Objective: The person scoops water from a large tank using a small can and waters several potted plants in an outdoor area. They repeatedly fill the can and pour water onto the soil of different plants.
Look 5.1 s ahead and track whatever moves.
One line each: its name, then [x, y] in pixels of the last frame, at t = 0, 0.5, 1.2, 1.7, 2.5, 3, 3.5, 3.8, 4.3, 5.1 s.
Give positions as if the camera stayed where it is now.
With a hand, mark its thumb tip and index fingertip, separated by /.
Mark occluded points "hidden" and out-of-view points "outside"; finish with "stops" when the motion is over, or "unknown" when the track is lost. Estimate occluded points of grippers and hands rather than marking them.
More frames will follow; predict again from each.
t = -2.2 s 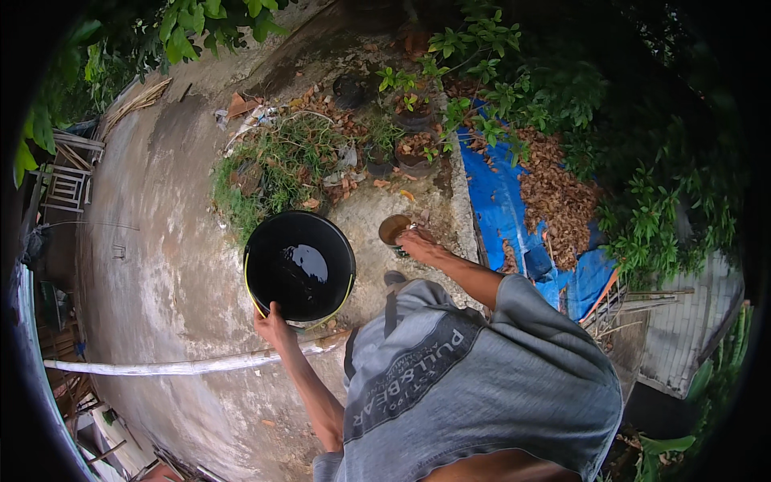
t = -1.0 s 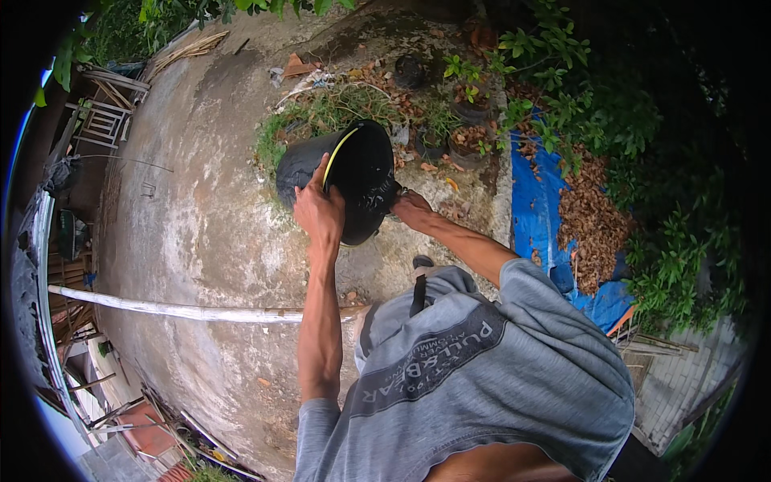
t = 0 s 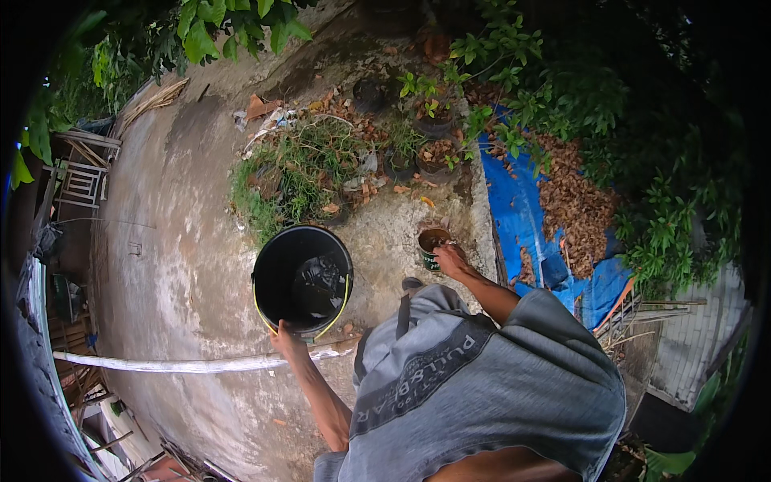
black bucket with yellow handle: [302, 280] [277, 358] [288, 365] [287, 364] [298, 377] [292, 368] [312, 414] [338, 444] [396, 461] [394, 459]
small green tin can: [435, 248] [475, 196] [474, 247] [473, 239] [479, 285] [466, 152] [406, 222] [371, 269] [349, 284] [265, 366]
left hand: [284, 320]/[278, 317] [281, 398]/[282, 396] [295, 403]/[299, 403] [295, 403]/[297, 402] [308, 412]/[312, 413] [312, 405]/[305, 407] [341, 436]/[335, 440] [365, 454]/[364, 459] [411, 461]/[418, 467] [404, 457]/[412, 461]
right hand: [437, 260]/[438, 257] [463, 183]/[472, 177] [469, 246]/[477, 242] [464, 224]/[478, 229] [465, 269]/[479, 269] [458, 143]/[475, 149] [397, 215]/[411, 210] [365, 266]/[374, 256] [343, 285]/[351, 276] [261, 365]/[263, 360]

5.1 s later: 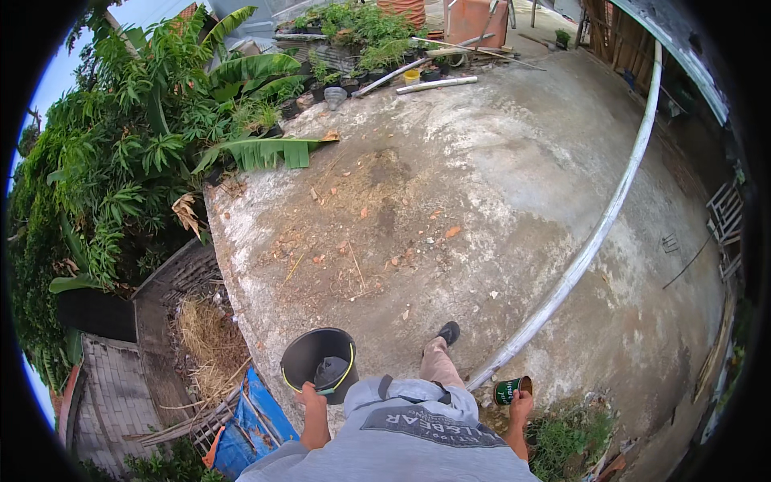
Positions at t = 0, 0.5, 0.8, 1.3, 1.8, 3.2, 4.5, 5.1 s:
black bucket with yellow handle: [319, 365] [361, 255] [403, 208] [444, 154] [467, 110] [481, 85] [510, 59] [530, 51]
small green tin can: [512, 390] [538, 314] [552, 308] [565, 267] [555, 159] [515, 83] [529, 99] [534, 96]
left hand: [313, 385]/[302, 377] [348, 285]/[341, 280] [384, 233]/[377, 228] [428, 168]/[422, 164] [451, 120]/[445, 115] [469, 91]/[462, 85] [498, 57]/[497, 49] [529, 55]/[535, 47]
right hand: [517, 391]/[517, 396] [543, 316]/[545, 323] [557, 310]/[558, 317] [572, 266]/[573, 271] [561, 158]/[563, 162] [513, 73]/[518, 81] [527, 106]/[534, 94] [528, 101]/[538, 92]

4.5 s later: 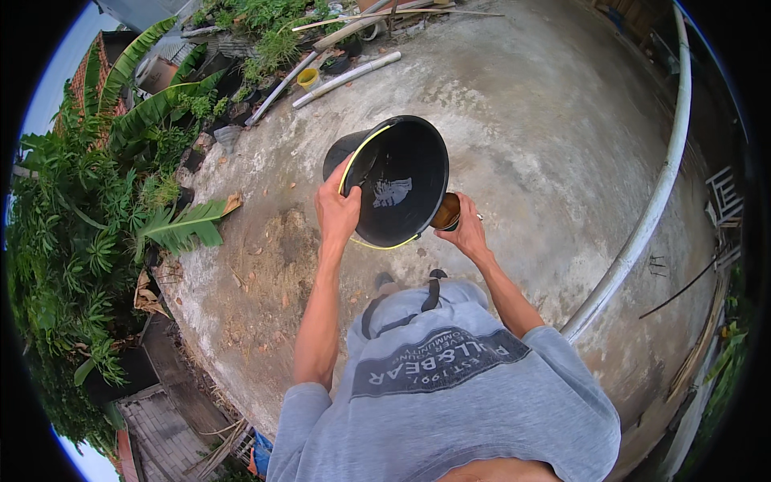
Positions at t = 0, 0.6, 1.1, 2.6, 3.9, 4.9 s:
black bucket with yellow handle: [388, 180] [441, 141] [459, 125] [319, 295] [316, 380] [549, 234]
small green tin can: [447, 212] [463, 190] [483, 187] [566, 164] [485, 83] [285, 162]
left hand: [354, 190]/[353, 158] [439, 156]/[458, 123] [428, 133]/[437, 101] [304, 306]/[285, 311] [327, 381]/[299, 389] [572, 232]/[576, 247]
right hand: [440, 232]/[460, 194] [449, 205]/[474, 175] [470, 191]/[501, 175] [559, 160]/[578, 152] [478, 87]/[480, 65] [279, 163]/[281, 145]

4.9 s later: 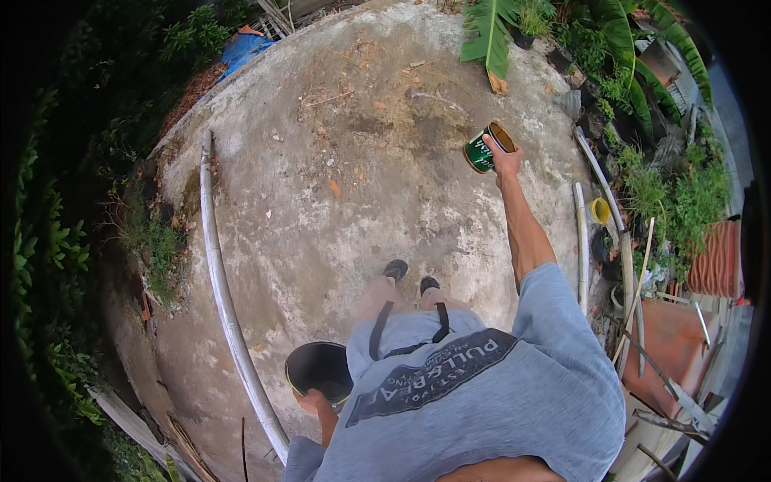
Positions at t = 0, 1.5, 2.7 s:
black bucket with yellow handle: [319, 372] [349, 400] [405, 226]
small green tin can: [488, 147] [469, 140] [542, 342]
left hand: [309, 393]/[297, 390] [352, 424]/[336, 421] [377, 243]/[369, 230]
right hand: [485, 140]/[512, 149] [464, 140]/[495, 131] [540, 334]/[556, 348]

